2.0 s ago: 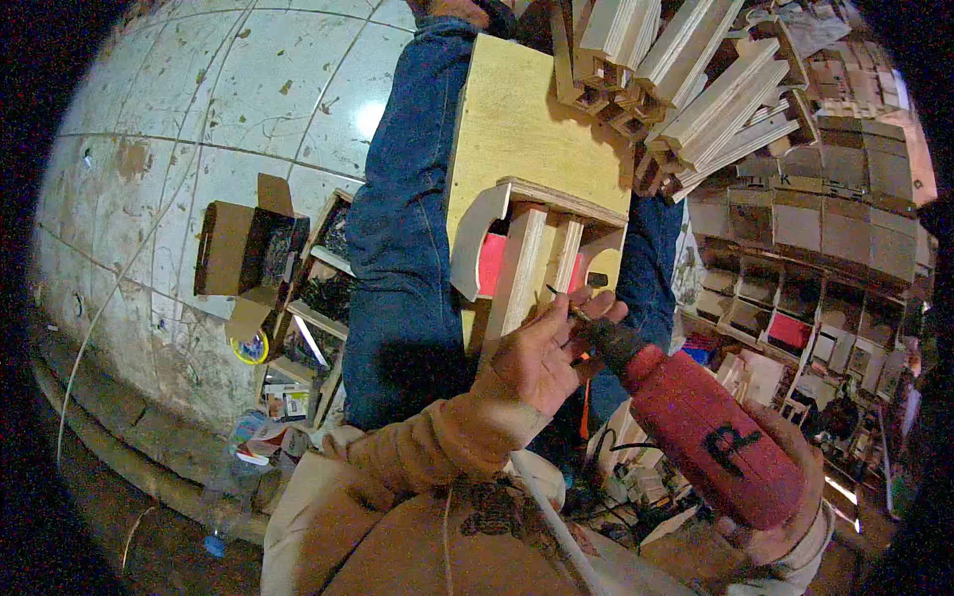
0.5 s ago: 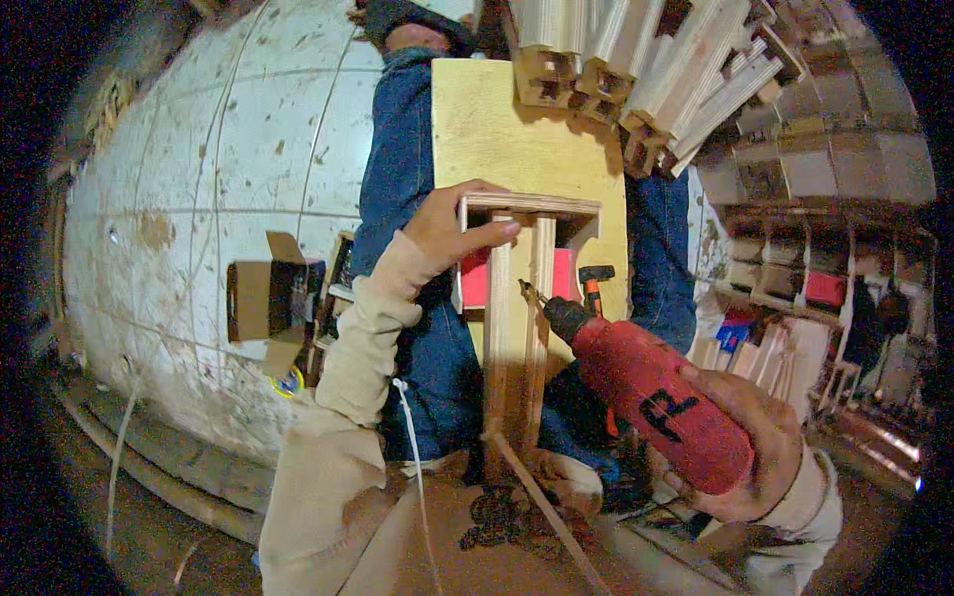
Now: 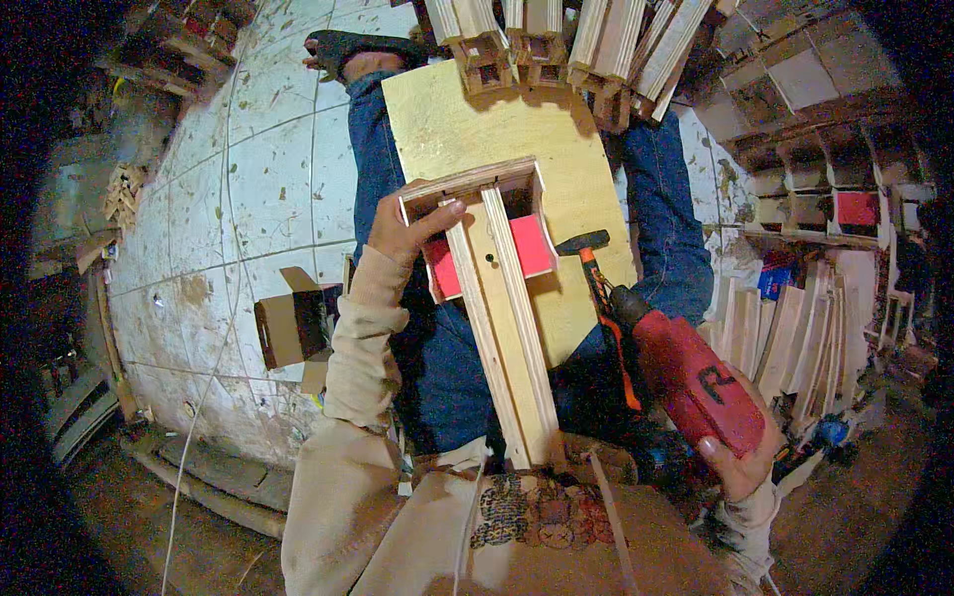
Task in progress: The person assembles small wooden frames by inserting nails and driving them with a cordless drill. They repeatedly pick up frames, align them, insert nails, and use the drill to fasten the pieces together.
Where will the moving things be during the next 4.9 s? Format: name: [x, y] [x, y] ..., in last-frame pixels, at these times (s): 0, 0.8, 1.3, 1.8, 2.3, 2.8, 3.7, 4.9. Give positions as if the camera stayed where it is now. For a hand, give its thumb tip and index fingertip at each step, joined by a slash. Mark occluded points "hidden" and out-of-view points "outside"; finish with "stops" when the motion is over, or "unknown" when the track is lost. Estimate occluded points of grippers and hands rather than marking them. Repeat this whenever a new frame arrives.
red electric drill: [689, 375] [654, 360] [629, 348] [663, 371] [661, 348] [639, 359] [631, 351] [634, 388]
small black screw: [489, 259] [489, 259] [489, 259] [489, 259] [489, 259] [489, 259] [489, 259] [438, 258]
left hand: [462, 211]/[459, 201] [463, 233]/[454, 214] [457, 235]/[450, 215] [472, 236]/[462, 222] [477, 240]/[470, 223] [467, 240]/[459, 221] [468, 246]/[461, 225] [474, 244]/[467, 225]

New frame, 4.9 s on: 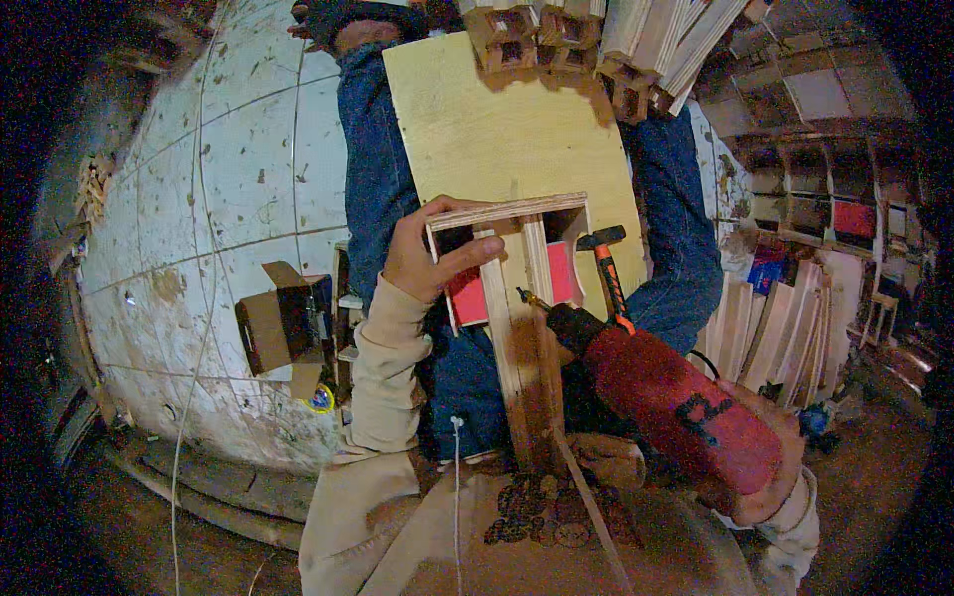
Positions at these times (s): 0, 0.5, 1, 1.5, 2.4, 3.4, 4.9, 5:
red electric drill: [674, 402] [663, 417] [657, 423] [676, 366] [592, 413] stops
wooden frame assembly with red panel: [519, 305] [531, 305] [543, 294] [536, 301] [508, 300] [590, 105] [644, 136] [641, 136]
small black screw: [523, 294] [437, 277] [382, 220] [464, 286] hidden hidden hidden hidden
left hand: [498, 243]/[485, 218] [507, 243]/[494, 222] [517, 247]/[494, 215] [509, 232]/[494, 217] [315, 286]/[306, 280] [503, 6]/outside [408, 79]/outside [381, 94]/outside
right hand: [713, 495]/[726, 386] [693, 519]/[715, 380] [645, 477]/[652, 341] [689, 471]/[719, 361] [577, 440]/[595, 397] [455, 203]/[558, 126] unknown

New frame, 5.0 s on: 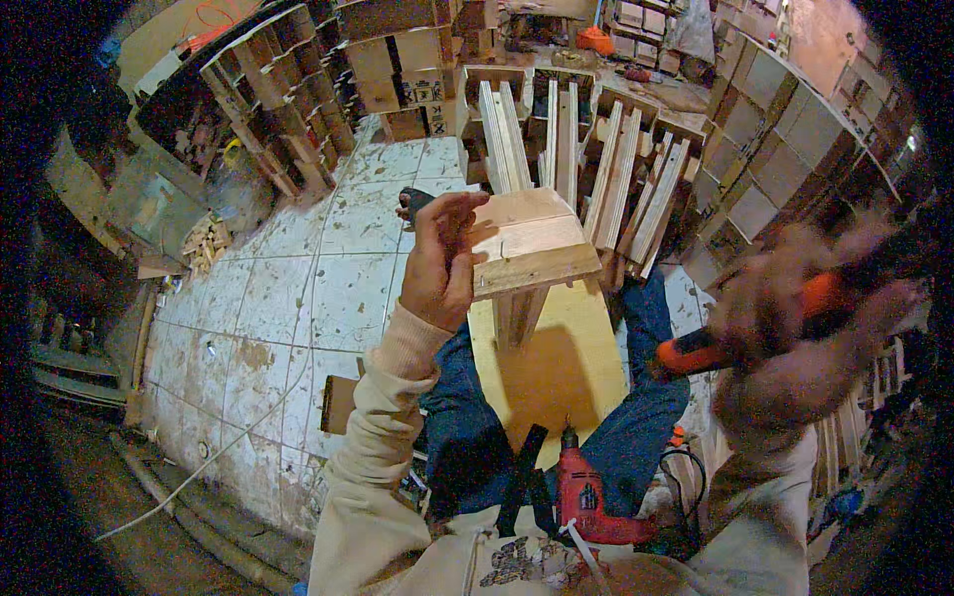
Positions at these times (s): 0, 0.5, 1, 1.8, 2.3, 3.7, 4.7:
orange and black hammer: [827, 298] [598, 242] [568, 269] [616, 269] [643, 298] [656, 267] [802, 273]
wooden frame assembly with red panel: [528, 261] [526, 263] [528, 268] [515, 260] [515, 260] [547, 266] [545, 262]
left hand: [465, 253]/[464, 194] [461, 260]/[461, 189] [465, 256]/[466, 192] [348, 321]/[340, 309] [376, 408]/[374, 403] [536, 242]/[537, 216] [538, 232]/[519, 180]
right hand: [780, 312]/[695, 252] [603, 311]/[608, 308] [597, 329]/[603, 345] [642, 323]/[640, 344] [657, 355]/[662, 347] [674, 351]/[666, 366] [797, 242]/[741, 281]

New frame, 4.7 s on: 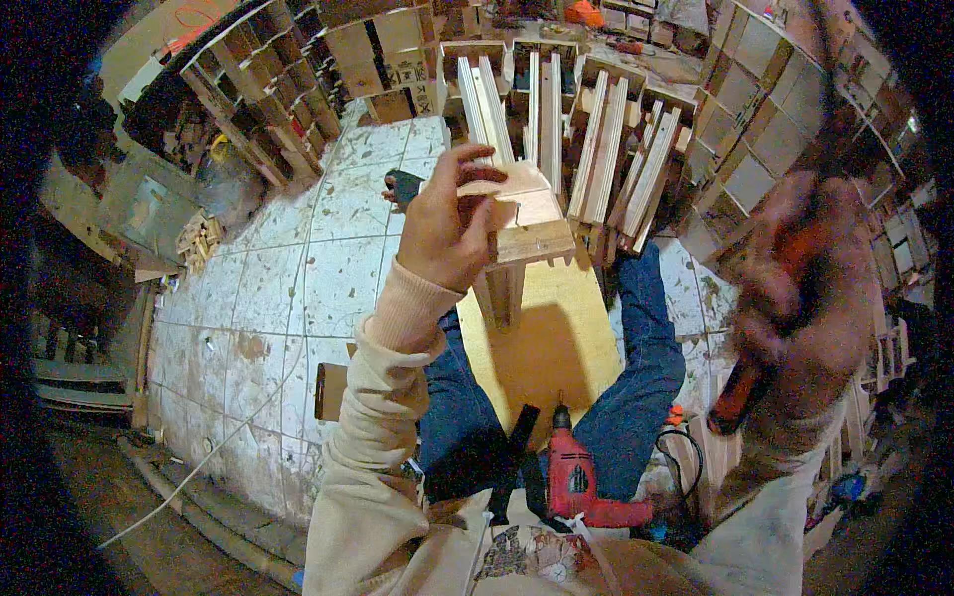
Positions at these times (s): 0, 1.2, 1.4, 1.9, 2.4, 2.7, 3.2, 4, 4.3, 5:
orange and black hammer: [797, 246] [712, 289] [633, 222] [597, 230] [601, 350] [602, 374] stops
wooden frame assembly with red panel: [517, 238] [523, 234] [524, 234] [526, 227] [517, 230] [522, 269] [680, 89] [662, 120] stops
left hand: [510, 207]/[488, 154] [502, 193]/[479, 143] [502, 195]/[481, 143] [497, 193]/[483, 142] [526, 265]/[516, 228] [527, 225]/[494, 172] [457, 326]/[438, 308] [454, 367]/[435, 352] [455, 361]/[435, 346] [453, 362]/[433, 343]
right hand: [792, 210]/[728, 255] [731, 266]/[694, 265] [630, 303]/[623, 297] [617, 299]/[625, 315] [590, 364]/[606, 356] [539, 373]/[566, 338] [640, 139]/[691, 138] [441, 349]/[438, 263] [462, 413]/[459, 322] [778, 263]/[786, 272]

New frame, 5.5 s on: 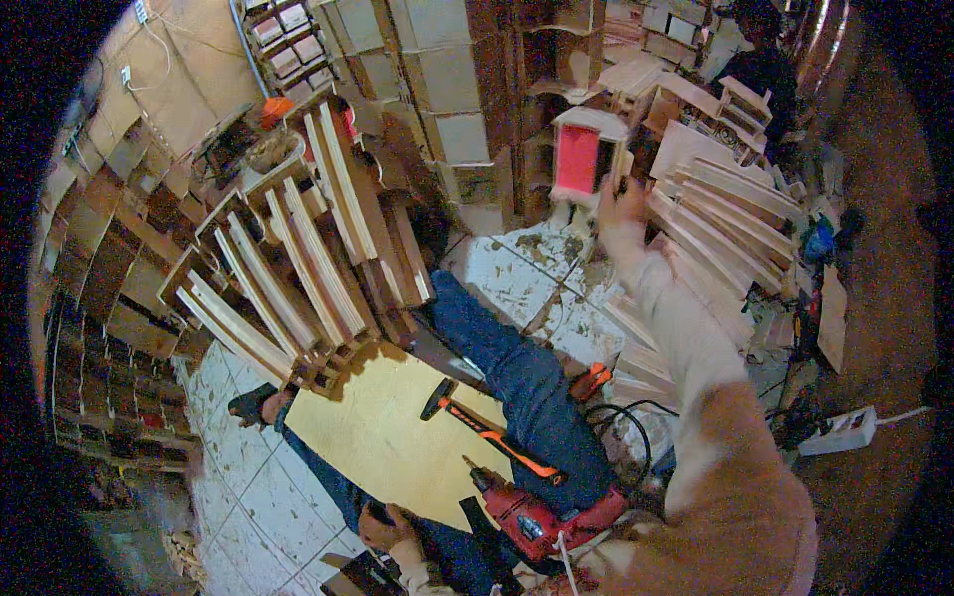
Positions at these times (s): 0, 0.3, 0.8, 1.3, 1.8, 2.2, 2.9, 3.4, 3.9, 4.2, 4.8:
red electric drill: [525, 519] [525, 519] [525, 519] [525, 519] [525, 519] [525, 519] [525, 519] [494, 487] [539, 483] [558, 462] [554, 466]
wooden box with red panel: [584, 156] [436, 436] [402, 495] [385, 474] [371, 460] [370, 472] [385, 479] [393, 474] stops
long plywood channel: [671, 265] [671, 265] [671, 265] [662, 265] [417, 390] [428, 511] [456, 508] [418, 523] stops
left hand: [390, 506]/[367, 507] [357, 508]/[342, 501] [363, 510]/[341, 499] [347, 489]/[332, 477] [344, 471]/[330, 460] [351, 473]/[338, 455] [362, 479]/[353, 465] [370, 478]/[360, 462] [358, 556]/[344, 553] [420, 560]/[411, 555] [394, 568]/[388, 565]
right hand: [605, 175]/[620, 176] [429, 393]/[432, 382] [590, 287]/[596, 277] [680, 297]/[690, 265] [483, 335]/[419, 374] [435, 477]/[436, 502] [461, 488]/[463, 506] [476, 483]/[483, 469] [512, 480]/[505, 442] [527, 453]/[529, 474] [552, 490]/[547, 447]

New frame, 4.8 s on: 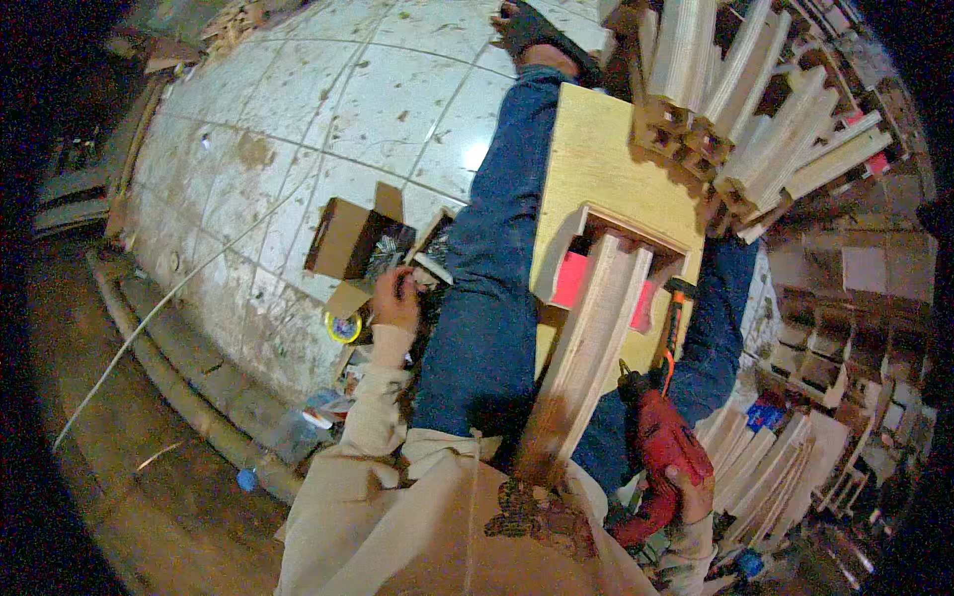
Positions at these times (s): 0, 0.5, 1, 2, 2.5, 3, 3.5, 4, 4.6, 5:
red electric drill: [666, 447] [750, 483] [755, 471] [729, 389] [702, 417] [682, 459] [647, 434] [646, 440] [679, 461] [706, 460]
wooden box with red panel: [611, 274] [611, 274] [611, 274] [611, 274] [616, 279] [605, 275] [607, 276] [606, 276] [611, 288] [618, 293]
small black screw: hidden [613, 288] [635, 314] [608, 297] [608, 303] [604, 306] [604, 306] [604, 306] [623, 309] [626, 290]
left hand: [410, 277]/[409, 268] [634, 290]/[641, 289] [638, 309]/[661, 323] [657, 310]/[705, 325] [615, 259]/[607, 214] [604, 255]/[603, 236] [610, 258]/[605, 241] [606, 259]/[602, 240] [614, 269]/[609, 254] [616, 278]/[608, 255]
right hand: [678, 476]/[681, 433] [763, 557]/[781, 471] [746, 536]/[789, 439] [726, 463]/[758, 339] [701, 492]/[744, 387] [687, 504]/[714, 457] [647, 480]/[683, 435] [641, 486]/[678, 442] [676, 522]/[724, 449] [725, 493]/[754, 425]

